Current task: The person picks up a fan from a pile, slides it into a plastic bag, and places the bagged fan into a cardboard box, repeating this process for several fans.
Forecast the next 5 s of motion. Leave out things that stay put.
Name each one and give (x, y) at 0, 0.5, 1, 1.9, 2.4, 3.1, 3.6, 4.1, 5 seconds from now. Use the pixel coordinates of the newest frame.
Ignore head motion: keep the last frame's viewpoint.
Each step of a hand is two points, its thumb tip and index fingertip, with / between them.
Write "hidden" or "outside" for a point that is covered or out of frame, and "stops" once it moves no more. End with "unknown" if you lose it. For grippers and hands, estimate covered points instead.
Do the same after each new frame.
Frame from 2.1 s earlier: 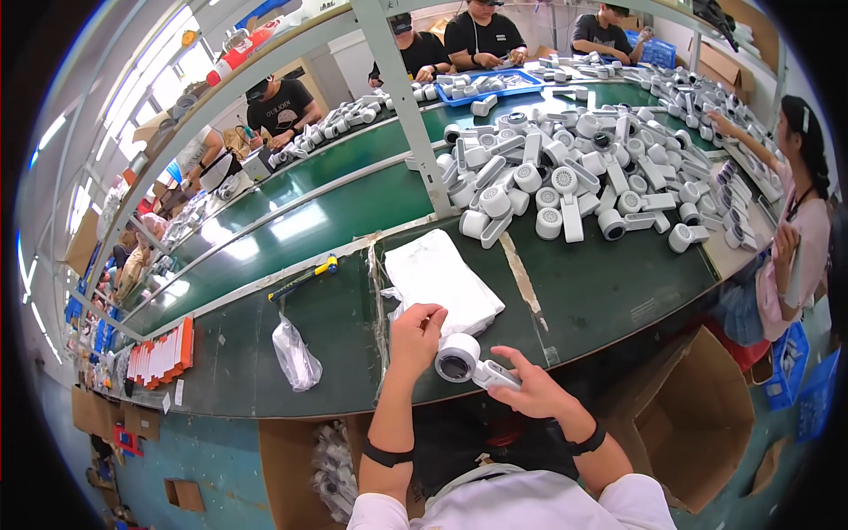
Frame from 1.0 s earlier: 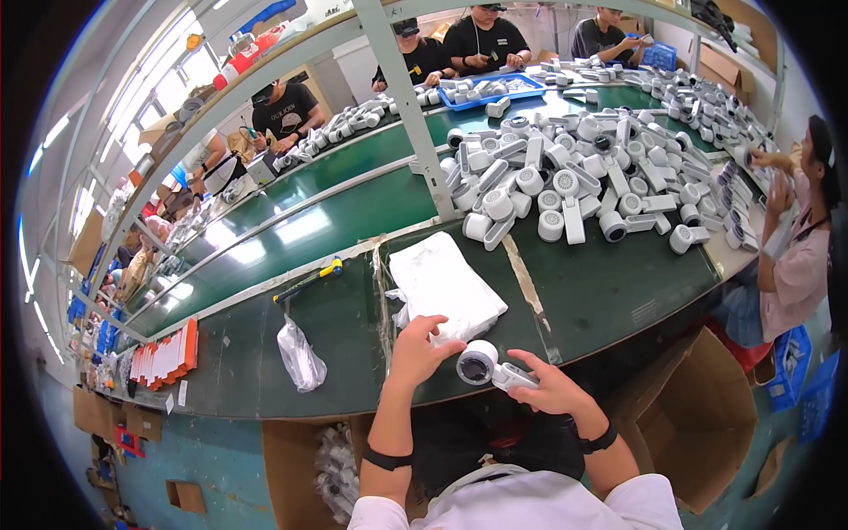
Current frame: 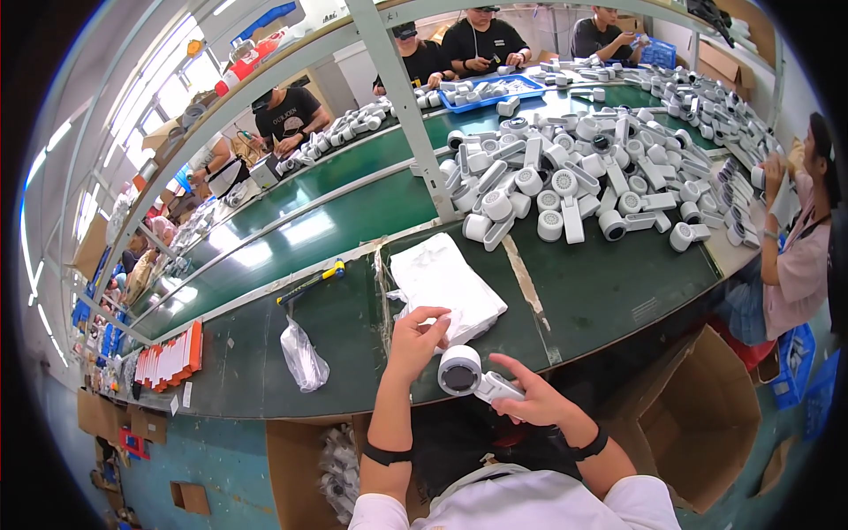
white handheld fan: (476, 378) (459, 367) (500, 309) (498, 360) (496, 343) (483, 367) (487, 329) (500, 314) (361, 327)
clear plastic bag: (457, 315) (449, 326) (475, 331) (479, 321) (477, 322) (475, 327) (474, 315) (499, 314) (370, 329)
left hand: (445, 319)/(447, 312) (433, 320)/(446, 318) (462, 319)/(471, 313) (472, 322)/(480, 317) (484, 333)/(487, 321) (462, 327)/(470, 322) (483, 336)/(484, 322) (487, 364)/(484, 346) (376, 356)/(356, 341)
right hand: (495, 407)/(490, 358) (481, 396)/(466, 341) (475, 346)/(489, 319) (517, 378)/(514, 332) (502, 364)/(506, 329) (508, 374)/(492, 321) (487, 350)/(492, 320) (509, 320)/(503, 317) (487, 360)/(487, 353)

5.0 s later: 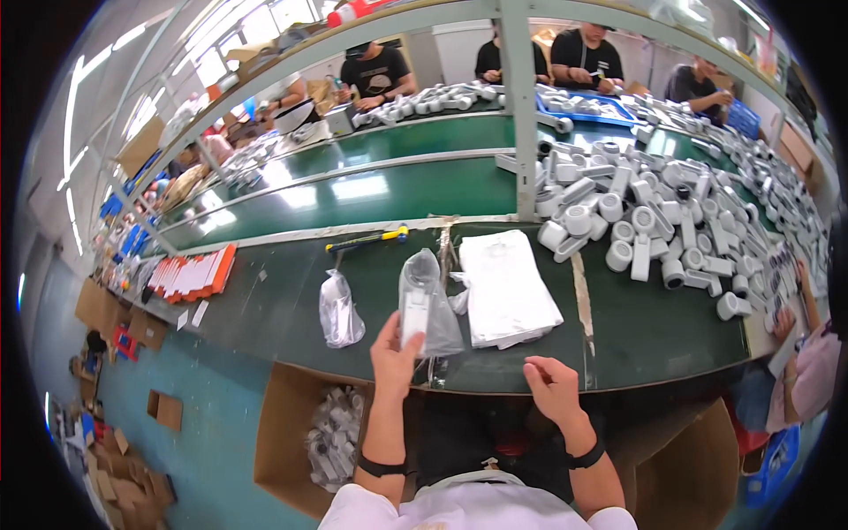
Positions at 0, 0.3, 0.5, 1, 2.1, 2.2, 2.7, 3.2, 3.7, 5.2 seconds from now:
white handheld fan: (417, 299) (361, 305) (351, 304) stops
clear plastic bag: (425, 303) (364, 308) (354, 305) stops
white handheld fan: (643, 241) (643, 241) (643, 241) (643, 241) (642, 330) (626, 343) (600, 349) (582, 354) (570, 330) (539, 384)
clear plastic bag: hidden hidden hidden hidden (509, 287) (509, 287) (509, 287) (508, 291) (509, 292) (531, 311)
left hand: (419, 332)/(401, 311) (364, 327)/(350, 319) (359, 326)/(345, 321) (414, 329)/(396, 320) (488, 336)/(483, 325) (513, 337)/(509, 324) (506, 329)/(499, 321) (504, 318)/(503, 314) (503, 320)/(506, 317) (528, 322)/(532, 320)
right hand: (528, 367)/(529, 360) (528, 363)/(530, 361) (529, 366)/(530, 364) (528, 366)/(530, 363) (620, 371)/(626, 338) (608, 385)/(614, 350) (587, 386)/(591, 359) (562, 390)/(575, 360) (535, 364)/(549, 344) (556, 402)/(564, 345)

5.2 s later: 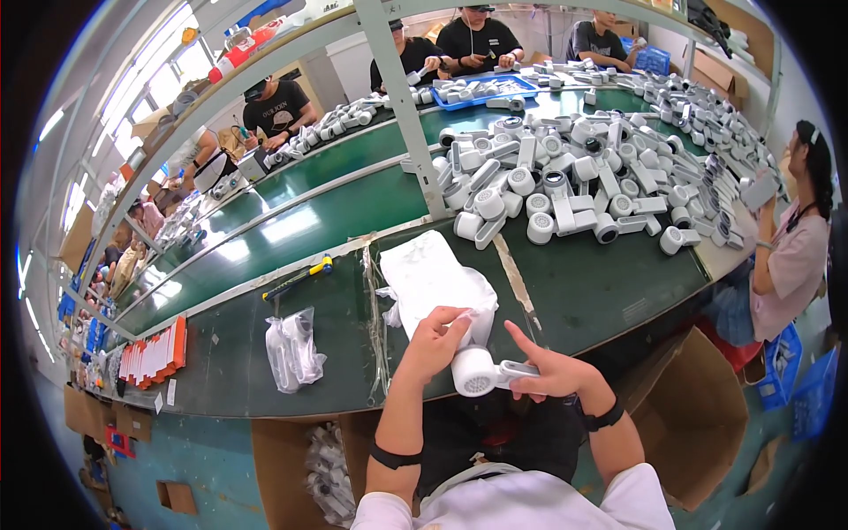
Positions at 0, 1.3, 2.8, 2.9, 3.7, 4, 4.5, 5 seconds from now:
white handheld fan: (492, 374) (487, 344) (321, 333) (322, 334) (320, 341) stops
clear plastic bag: (464, 305) (469, 317) (326, 334) (326, 334) (322, 344) stops
white handheld fan: (559, 199) (559, 199) (559, 199) (559, 199) (559, 199) (559, 199) (576, 187) (536, 327)
left hand: (464, 317)/(469, 313) (475, 334)/(483, 326) (333, 361)/(307, 345) (331, 361)/(307, 346) (387, 351)/(383, 350) (383, 354)/(384, 355) (384, 350)/(383, 350) (457, 329)/(452, 323)
right hand: (516, 386)/(509, 328) (484, 355)/(493, 318) (475, 357)/(477, 353) (475, 358)/(477, 355) (521, 290)/(529, 272) (566, 225)/(590, 206) (575, 224)/(576, 215) (535, 369)/(528, 343)

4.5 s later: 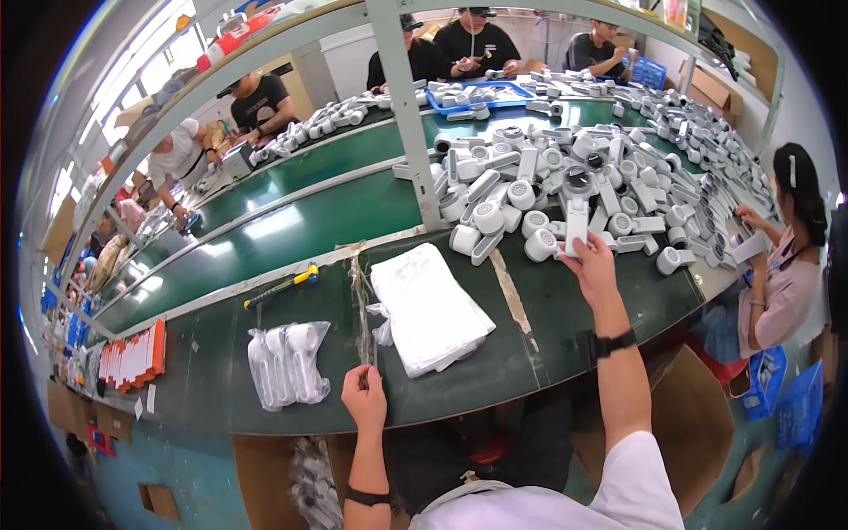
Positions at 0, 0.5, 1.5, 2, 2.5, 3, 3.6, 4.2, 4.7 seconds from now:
white handheld fan: (578, 207) (536, 353) (524, 342) (525, 327) (516, 386) (491, 373) (499, 338) (420, 357) (223, 378)
clear plastic bag: (429, 309) (429, 309) (439, 323) (455, 341) (461, 345) (463, 348) (500, 343) (423, 363) (225, 382)
left hand: (371, 369)/(369, 368) (448, 350)/(443, 343) (468, 350)/(468, 348) (435, 342)/(444, 339) (461, 340)/(468, 342) (464, 350)/(465, 343) (501, 402)/(501, 390) (432, 380)/(431, 360) (241, 403)/(223, 397)
right hand: (572, 243)/(573, 233) (531, 393)/(523, 366) (497, 382)/(505, 356) (494, 356)/(507, 344) (528, 403)/(523, 375) (501, 389)/(493, 352) (497, 358)/(502, 336) (479, 366)/(476, 360) (465, 377)/(467, 373)

